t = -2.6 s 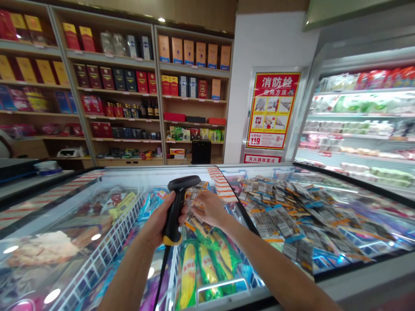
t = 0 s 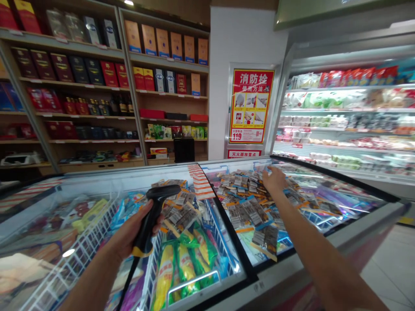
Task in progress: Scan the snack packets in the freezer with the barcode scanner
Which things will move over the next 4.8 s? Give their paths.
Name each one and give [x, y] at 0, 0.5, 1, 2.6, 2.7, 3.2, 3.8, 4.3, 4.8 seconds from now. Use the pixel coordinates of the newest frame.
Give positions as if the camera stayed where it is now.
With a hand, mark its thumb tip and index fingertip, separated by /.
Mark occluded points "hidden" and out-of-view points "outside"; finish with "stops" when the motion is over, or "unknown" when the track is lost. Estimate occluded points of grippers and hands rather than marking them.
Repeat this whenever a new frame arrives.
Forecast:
black and yellow barcode scanner: [154, 208] [148, 209] [150, 211] [172, 210] [170, 211] [155, 217] [131, 223] [137, 220] [166, 208]
orange-edged snack packet: hidden [186, 220] [194, 202] hidden hidden hidden hidden hidden hidden
orange-edged snack packet: hidden hidden hidden hidden hidden hidden hidden [186, 201] [215, 186]
left hand: [156, 205]/[162, 209] [150, 202]/[156, 210] [152, 205]/[157, 214] [174, 206]/[179, 211] [170, 206]/[177, 211] [147, 218]/[165, 219] [130, 216]/[144, 221] [137, 213]/[149, 217] [165, 202]/[173, 212]
right hand: [262, 171]/[265, 169] [184, 215]/[197, 208] [201, 201]/[203, 195] unknown

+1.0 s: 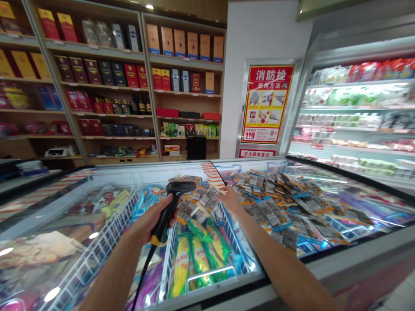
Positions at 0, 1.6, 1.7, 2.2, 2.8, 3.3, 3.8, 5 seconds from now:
black and yellow barcode scanner: [172, 202] [190, 204] [189, 204] [175, 209] [156, 211] [161, 209] [187, 200] [183, 202]
orange-edged snack packet: hidden hidden hidden hidden hidden [201, 197] [230, 183] [255, 169]
left hand: [174, 197]/[179, 205] [192, 199]/[197, 205] [188, 199]/[195, 205] [168, 209]/[183, 211] [155, 205]/[167, 211] [161, 203]/[171, 207] [186, 194]/[193, 205] [184, 198]/[186, 210]

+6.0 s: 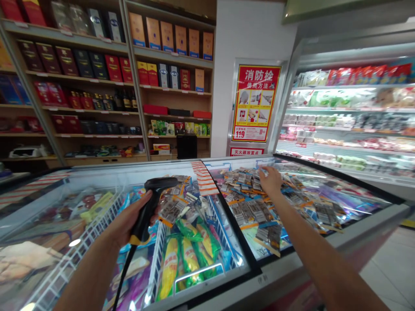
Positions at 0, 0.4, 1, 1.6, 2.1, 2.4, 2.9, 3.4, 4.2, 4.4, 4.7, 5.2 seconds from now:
black and yellow barcode scanner: [152, 200] [140, 200] [147, 202] [161, 205] [162, 204] [160, 204] [161, 203] [144, 200] [137, 199] [144, 202] [150, 202] [159, 204]
orange-edged snack packet: hidden [189, 200] [190, 201] [206, 183] [210, 182] [225, 179] [249, 173] hidden hidden hidden hidden hidden
orange-edged snack packet: hidden hidden hidden hidden hidden hidden hidden hidden hidden hidden [189, 193] [211, 180]
left hand: [154, 195]/[159, 202] [141, 194]/[147, 202] [149, 196]/[152, 207] [160, 198]/[167, 208] [161, 198]/[169, 208] [161, 198]/[168, 206] [162, 199]/[167, 206] [145, 194]/[152, 200] [138, 191]/[148, 199] [145, 193]/[152, 203] [151, 194]/[159, 203] [160, 197]/[168, 207]
right hand: [261, 172]/[262, 168] [182, 205]/[189, 201] [193, 202]/[197, 192] [209, 192]/[214, 187] [211, 192]/[215, 186] unknown

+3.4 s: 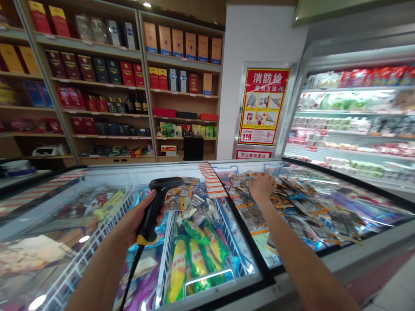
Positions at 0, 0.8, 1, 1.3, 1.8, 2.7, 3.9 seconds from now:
black and yellow barcode scanner: [157, 200] [151, 199] [157, 201] [163, 203] [172, 205] [177, 207] [183, 210]
orange-edged snack packet: hidden hidden hidden [197, 195] [219, 183] [224, 188] [230, 188]
left hand: [158, 194]/[165, 200] [151, 191]/[160, 199] [158, 193]/[164, 203] [163, 194]/[170, 204] [173, 197]/[179, 207] [178, 200]/[182, 213] [183, 205]/[190, 215]
right hand: [252, 180]/[254, 174] [166, 196]/[172, 190] [176, 202]/[178, 196] [202, 191]/[203, 187] [222, 188]/[221, 185] [224, 194]/[223, 187] [228, 194]/[227, 186]

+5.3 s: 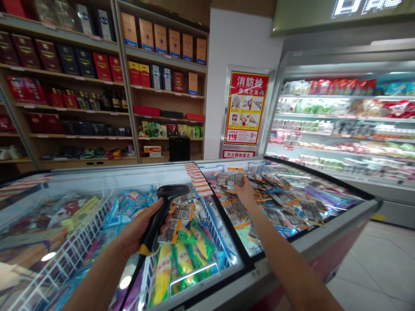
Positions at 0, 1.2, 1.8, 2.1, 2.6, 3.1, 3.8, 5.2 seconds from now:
black and yellow barcode scanner: [163, 207] [151, 208] [152, 209] [154, 209] [157, 210] [153, 207] [154, 206] [146, 207]
blue-edged snack packet: hidden hidden [191, 193] [203, 185] [204, 185] [203, 184] [214, 177] hidden
left hand: [165, 203]/[171, 210] [155, 202]/[159, 210] [154, 202]/[158, 213] [155, 202]/[161, 213] [158, 203]/[164, 213] [153, 199]/[162, 207] [154, 199]/[165, 206] [147, 199]/[155, 207]
right hand: [235, 184]/[236, 177] [218, 192]/[218, 191] [197, 187]/[199, 185] [209, 190]/[210, 188] [209, 190]/[212, 189] [210, 191]/[212, 188] [220, 183]/[221, 179] [191, 209]/[195, 205]

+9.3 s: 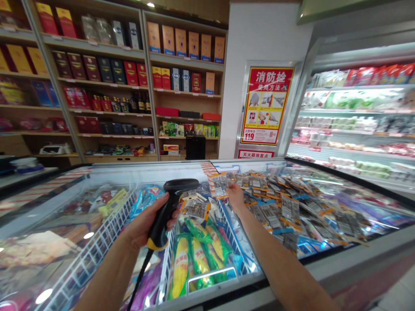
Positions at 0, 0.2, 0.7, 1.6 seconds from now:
orange-edged snack packet: [221, 185] [227, 181] [239, 188] hidden
right hand: [228, 188]/[226, 187] [235, 184]/[234, 181] [245, 188]/[244, 184] [205, 208]/[199, 210]

